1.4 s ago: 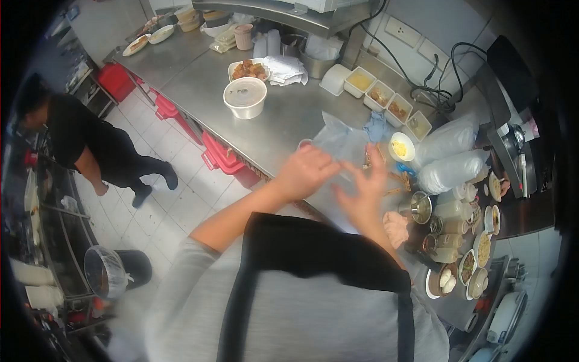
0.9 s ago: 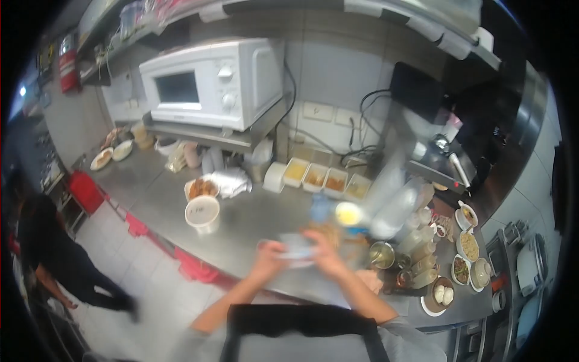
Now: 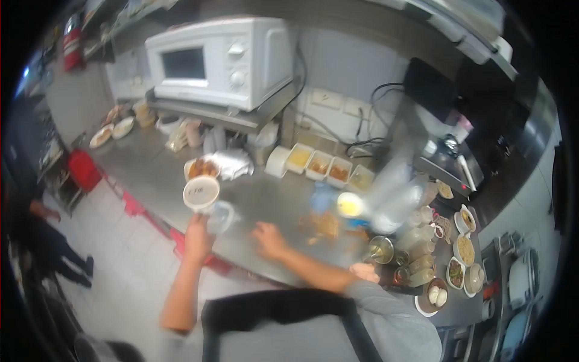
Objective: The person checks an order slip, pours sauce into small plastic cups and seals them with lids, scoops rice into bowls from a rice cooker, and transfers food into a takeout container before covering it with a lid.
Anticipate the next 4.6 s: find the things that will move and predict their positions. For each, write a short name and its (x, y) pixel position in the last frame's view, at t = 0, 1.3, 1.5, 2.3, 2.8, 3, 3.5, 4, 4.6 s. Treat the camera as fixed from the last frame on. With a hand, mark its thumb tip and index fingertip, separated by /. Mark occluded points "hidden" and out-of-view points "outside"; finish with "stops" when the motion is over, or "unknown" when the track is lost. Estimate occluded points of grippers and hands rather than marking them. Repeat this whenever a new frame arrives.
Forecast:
clear plastic bag with sauce cup: (220, 217) (260, 238) (256, 235) (253, 230) stops
square white dish of fried food: (203, 169) (203, 169) (203, 169) (249, 232) (441, 343) (462, 338) (500, 306) (484, 261) (478, 250)
square white dish of beef and green peppers: (455, 272) (455, 272) (455, 272) (455, 272) (455, 272) (455, 272) (455, 272) (457, 273) (457, 255)
left hand: (211, 234)/(208, 217) (190, 180)/(195, 181) (190, 180)/(195, 179) (214, 248)/(218, 228) (421, 341)/(428, 329) (450, 336)/(453, 326) (478, 303)/(475, 306) (459, 289)/(451, 284) (458, 267)/(450, 262)
right hand: (260, 244)/(253, 230) (279, 240)/(275, 245) (267, 230)/(261, 232) (350, 334)/(343, 326) outside/(441, 352) (456, 356)/(459, 348) (498, 321)/(498, 315) (486, 269)/(485, 265) (483, 283)/(480, 283)

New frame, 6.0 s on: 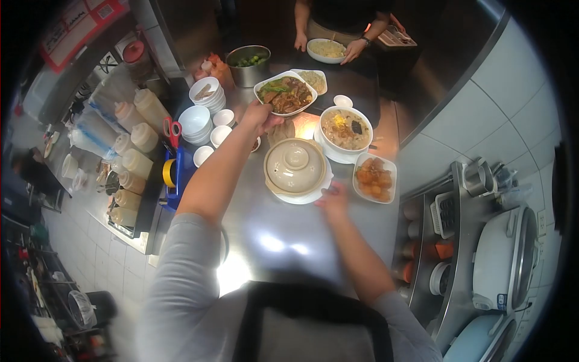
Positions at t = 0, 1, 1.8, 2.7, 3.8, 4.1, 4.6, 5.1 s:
square white dish of beef and green peppers: (285, 93) (299, 68) (331, 43) stops
lidded clay pot on white plate: (296, 168) (296, 169) (291, 168) (291, 168) (279, 161) (265, 156) (207, 133) (207, 133)
bamboo steamer of buns on white plate: hidden hidden (206, 233) (288, 257) (306, 237) (300, 228) (273, 204) (261, 200)
small dish of chili sauce: (255, 143) (255, 143) (255, 143) (248, 142) (241, 114) stops
left hand: (270, 108)/(271, 103) (280, 72)/(276, 71) (193, 253)/(187, 243) (248, 164)/(246, 158) (262, 165)/(265, 163) (257, 158)/(259, 159) (216, 118)/(218, 117) (201, 115)/(194, 114)
right hand: (323, 190)/(330, 183) (323, 189)/(329, 183) (255, 240)/(257, 230) (312, 278)/(317, 272) (322, 262)/(332, 253) (315, 256)/(327, 246) (282, 240)/(293, 230) (270, 250)/(274, 240)

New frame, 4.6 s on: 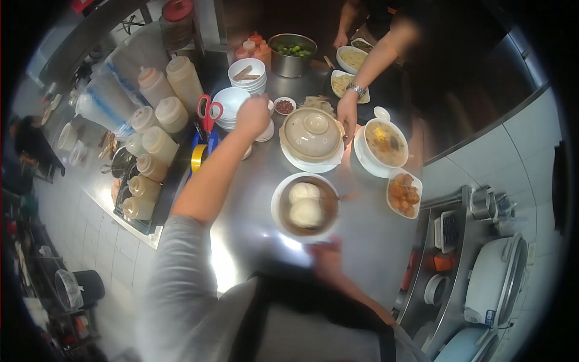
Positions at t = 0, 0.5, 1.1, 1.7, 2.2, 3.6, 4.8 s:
white rice bowl: (232, 104) (237, 114) (256, 275) (244, 284) (257, 275) (453, 253) (509, 245)
white rice bowl: hidden hidden hidden (247, 277) (454, 315) (453, 330) (453, 330)
steel rice cooker lid: (517, 282) (517, 282) (517, 282) (517, 282) (517, 282) (517, 282) (485, 357)
left hand: (264, 107)/(265, 106) (244, 99)/(235, 97) (250, 295)/(249, 289) (243, 302)/(230, 265) (256, 283)/(254, 263) (455, 248)/(454, 244) (511, 237)/(512, 237)
right hand: (314, 245)/(325, 235) (308, 257)/(309, 245) (297, 264)/(285, 265) (259, 262)/(257, 255) (446, 326)/(452, 324) (524, 295)/(524, 295) (499, 354)/(497, 357)

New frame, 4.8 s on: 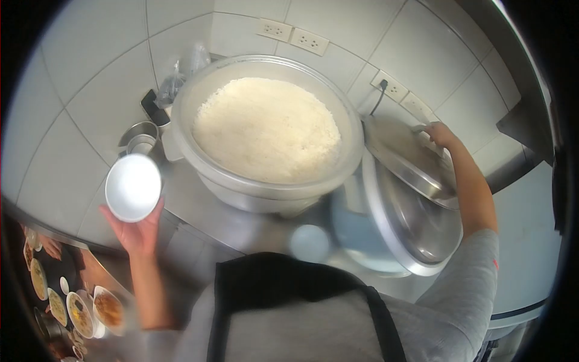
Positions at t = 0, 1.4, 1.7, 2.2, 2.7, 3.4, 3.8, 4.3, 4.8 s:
white rice bowl: (133, 187) (156, 98) (155, 98) (161, 98) (163, 100) (200, 83) (259, 61) (250, 62) (222, 70)
translucent plastic rice paddle: hidden (281, 83) (250, 116) (258, 80) (233, 130) (265, 98) (275, 22) (266, 31) (237, 48)
left hand: (102, 208)/(122, 175) (175, 114)/(136, 93) (169, 110)/(135, 95) (181, 112)/(143, 91) (185, 110)/(147, 88) (193, 69)/(195, 68) (224, 42)/(251, 50) (213, 40)/(251, 45) (186, 56)/(230, 55)
right hand: (426, 127)/(429, 130) (298, 82)/(298, 86) (271, 110)/(269, 111) (270, 76)/(269, 79) (252, 139)/(252, 141) (293, 89)/(283, 91) (303, 21)/(306, 17) (308, 42)/(292, 30) (283, 60)/(263, 48)

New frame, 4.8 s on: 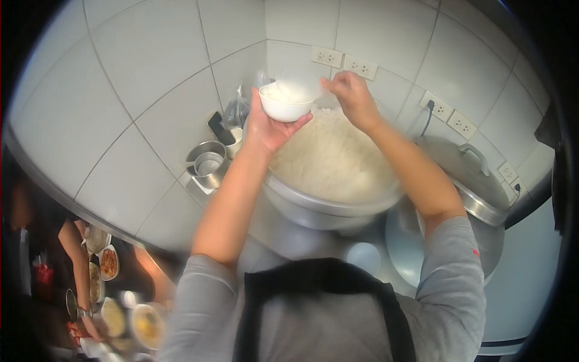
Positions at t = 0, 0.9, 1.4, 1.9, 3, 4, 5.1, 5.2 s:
white rice bowl: (287, 101) (263, 102) (301, 97) (292, 92) (249, 137) outside outside outside
white rice bowl: (363, 259) (363, 259) (363, 259) (363, 259) (363, 259) hidden (350, 267) (330, 288)
translucent plastic rice paddle: (299, 81) (327, 183) (311, 91) (306, 87) (268, 126) outside (334, 294) (321, 315)
left hand: (254, 88)/(292, 87) (235, 93)/(261, 90) (277, 84)/(301, 84) (266, 88)/(290, 80) (219, 152)/(251, 126) outside (280, 341)/(296, 325) (291, 321)/(314, 303)
right hand: (339, 92)/(320, 82) (343, 175)/(348, 175) (340, 110)/(332, 94) (334, 114)/(328, 94) (335, 125)/(304, 124) outside (358, 295)/(358, 288) (347, 313)/(345, 304)

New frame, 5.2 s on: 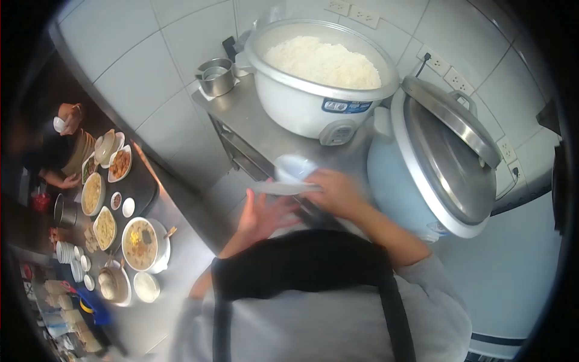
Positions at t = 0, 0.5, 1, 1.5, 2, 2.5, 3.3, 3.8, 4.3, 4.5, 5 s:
white rice bowl: (297, 171) (263, 50) (271, 29) (272, 30) (286, 36) (311, 24) (259, 26) (278, 25) (301, 21) (294, 20) (283, 17)
translucent plastic rice paddle: (280, 187) (317, 14) (327, 36) (317, 76) (331, 47) outside (299, 68) (320, 18) (305, 6) (301, 1) (296, 1)
left hand: (250, 189)/(278, 184) (242, 46)/(255, 38) (274, 25)/(252, 16) (278, 26)/(254, 15) (291, 19)/(282, 22) (281, 5)/(305, 12) (238, 18)/(251, 17) (251, 8)/(276, 13) (275, 3)/(301, 7) (267, 3)/(295, 6) (255, 5)/(282, 4)
right hand: (308, 192)/(307, 183) (337, 18)/(334, 18) (342, 39)/(343, 41) (332, 70)/(332, 68) (354, 44)/(352, 48) outside (311, 69)/(315, 67) (343, 21)/(342, 23) (340, 9)/(327, 1) (338, 11)/(324, 1) (324, 7)/outside

